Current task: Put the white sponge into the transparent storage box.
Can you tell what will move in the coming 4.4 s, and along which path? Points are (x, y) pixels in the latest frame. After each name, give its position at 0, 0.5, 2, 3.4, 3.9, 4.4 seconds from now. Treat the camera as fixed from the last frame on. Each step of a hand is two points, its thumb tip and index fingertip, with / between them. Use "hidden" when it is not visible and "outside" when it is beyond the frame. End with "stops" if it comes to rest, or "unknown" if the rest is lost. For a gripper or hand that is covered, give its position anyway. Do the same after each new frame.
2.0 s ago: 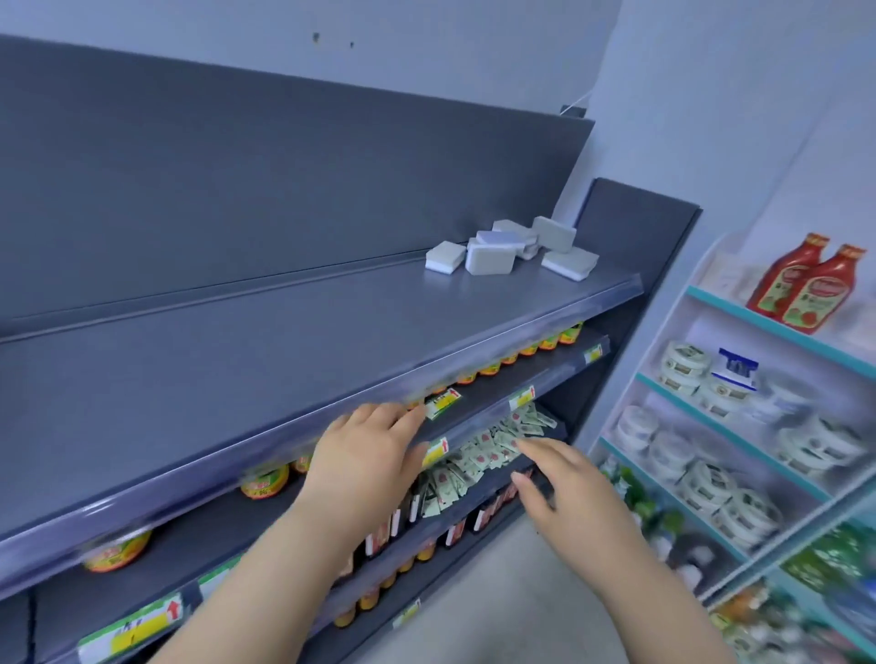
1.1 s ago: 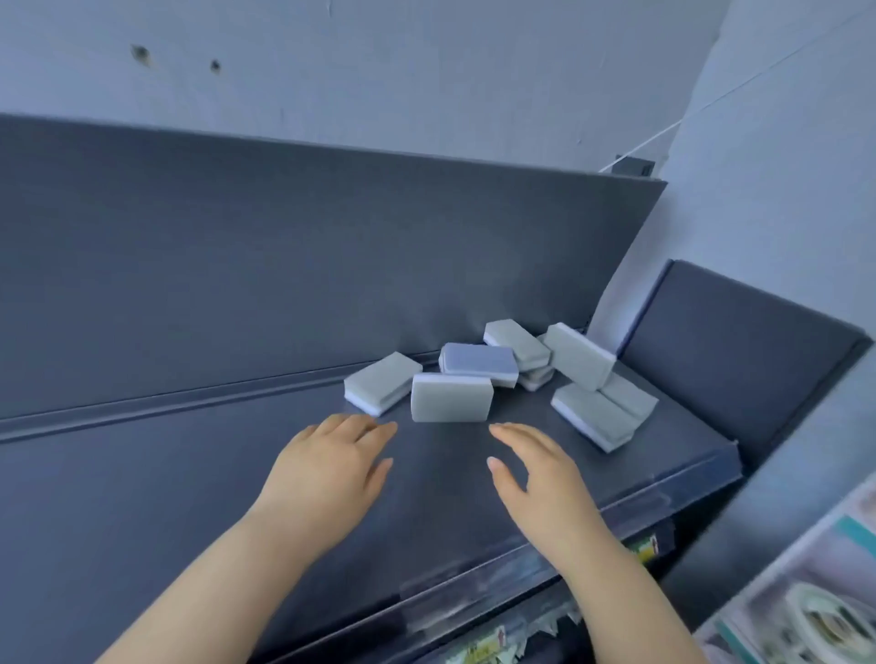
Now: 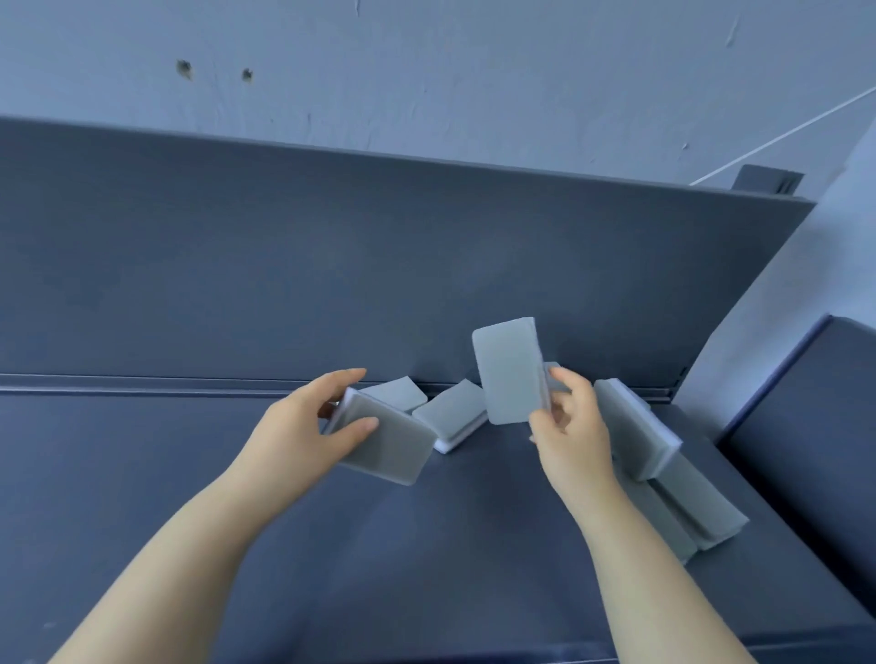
white-grey sponge: (383, 438) (388, 472) (307, 478) outside outside outside
white-grey sponge: (511, 370) (450, 450) (384, 475) outside outside outside
left hand: (374, 418)/(371, 369) (396, 443)/(394, 394) (314, 478)/(307, 432) outside outside outside
right hand: (539, 412)/(541, 370) (485, 487)/(471, 421) (389, 465)/(387, 417) outside outside outside

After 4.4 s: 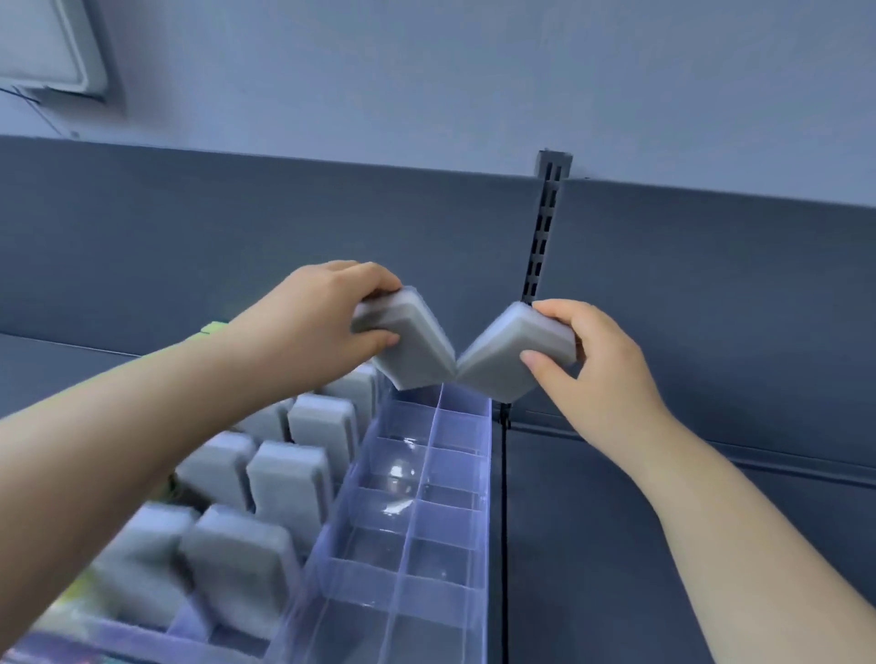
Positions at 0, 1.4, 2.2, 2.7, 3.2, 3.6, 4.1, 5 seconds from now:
white-grey sponge: (408, 337) (418, 380) stops
white-grey sponge: (513, 352) (465, 368) (463, 384) (473, 391) (482, 398) stops
left hand: (394, 332)/(402, 287) (417, 380)/(419, 359) (421, 373)/(431, 348) (566, 448)/(573, 410) outside outside outside outside
right hand: (530, 349)/(529, 305) (472, 354)/(464, 323) (465, 385)/(462, 340) (603, 469)/(596, 411) unknown

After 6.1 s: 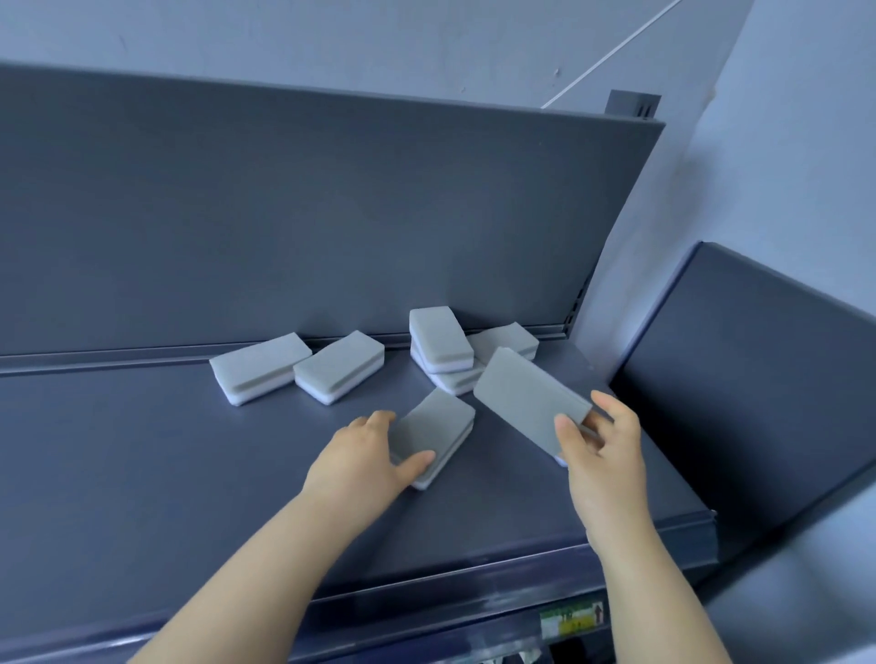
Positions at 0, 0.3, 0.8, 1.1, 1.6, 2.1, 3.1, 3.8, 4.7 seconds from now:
white-grey sponge: (433, 437) (428, 447) (355, 413) (374, 424) (307, 430) outside hidden outside outside
white-grey sponge: (534, 403) (532, 406) (486, 414) (459, 429) (385, 418) outside outside outside outside
left hand: (432, 447)/(393, 403) (431, 479)/(416, 436) (384, 457)/(345, 384) (378, 430)/(366, 402) (309, 438)/(300, 383) outside unknown
right hand: (560, 418)/(589, 390) (559, 428)/(588, 402) (516, 423)/(540, 391) (480, 423)/(484, 382) (385, 424)/(371, 372) outside outside outside outside

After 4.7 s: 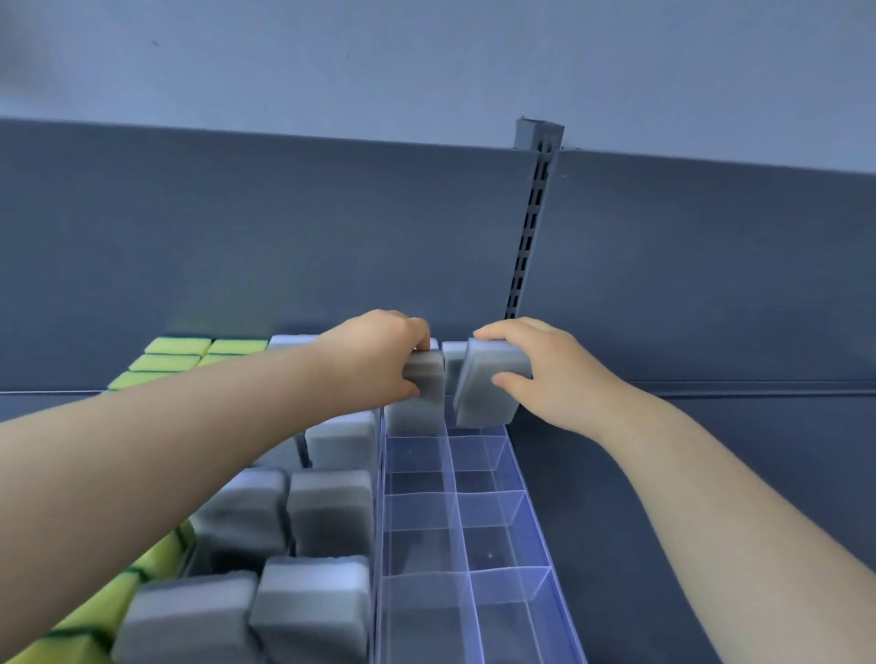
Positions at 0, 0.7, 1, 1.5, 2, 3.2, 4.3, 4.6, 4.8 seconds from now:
white-grey sponge: (490, 383) (474, 397) (472, 403) stops
left hand: (417, 384)/(424, 349) (426, 406)/(420, 377) (425, 407)/(421, 378) (434, 385)/(441, 354) (464, 657)/(477, 572) outside outside outside outside
right hand: (495, 368)/(471, 330) (477, 388)/(453, 351) (471, 402)/(451, 366) (491, 391)/(474, 348) (552, 613)/(532, 527) outside outside outside outside

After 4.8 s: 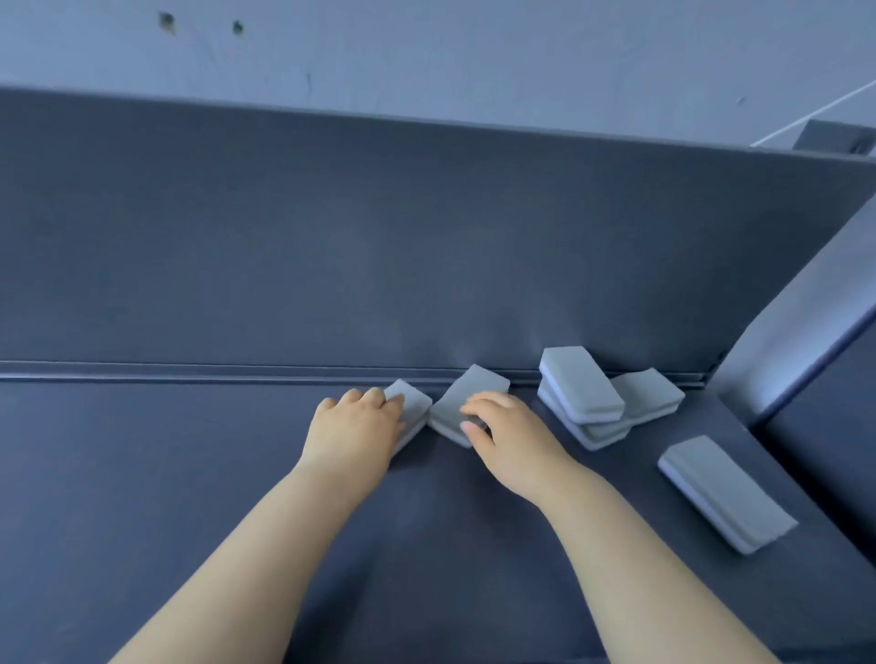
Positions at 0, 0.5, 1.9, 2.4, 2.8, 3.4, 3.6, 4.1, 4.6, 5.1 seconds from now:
white-grey sponge: (402, 412) (387, 453) (411, 470) outside hidden hidden outside outside outside outside
white-grey sponge: (467, 403) (464, 453) (500, 454) outside hidden outside outside outside outside outside
left hand: (397, 412)/(399, 386) (403, 447)/(377, 380) (419, 470)/(417, 412) outside unknown
right hand: (467, 416)/(459, 407) (453, 448)/(467, 385) (496, 466)/(497, 415) outside unknown

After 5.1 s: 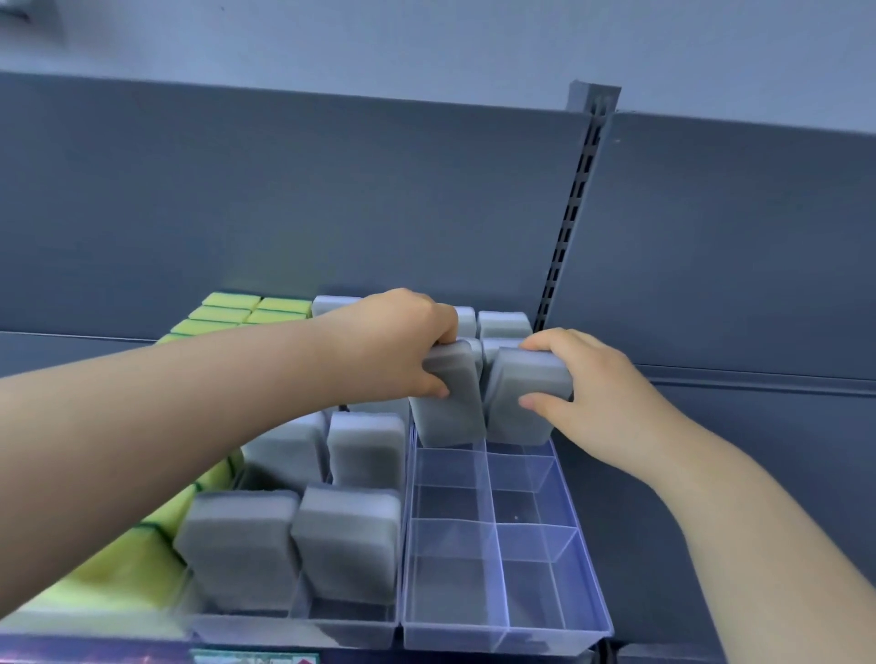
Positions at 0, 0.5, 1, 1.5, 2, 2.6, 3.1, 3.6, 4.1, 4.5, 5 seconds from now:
white-grey sponge: (448, 394) (453, 407) (455, 413) (517, 465) (639, 566) hidden hidden hidden hidden hidden hidden
white-grey sponge: (526, 397) (519, 411) (518, 413) (527, 415) (527, 415) hidden hidden hidden hidden hidden hidden
left hand: (454, 381)/(447, 339) (459, 401)/(453, 361) (465, 412)/(460, 376) (525, 448)/(532, 400) outside outside outside outside outside outside outside
right hand: (520, 388)/(513, 342) (509, 407)/(503, 362) (505, 412)/(502, 353) (557, 444)/(550, 382) outside outside outside outside outside outside outside

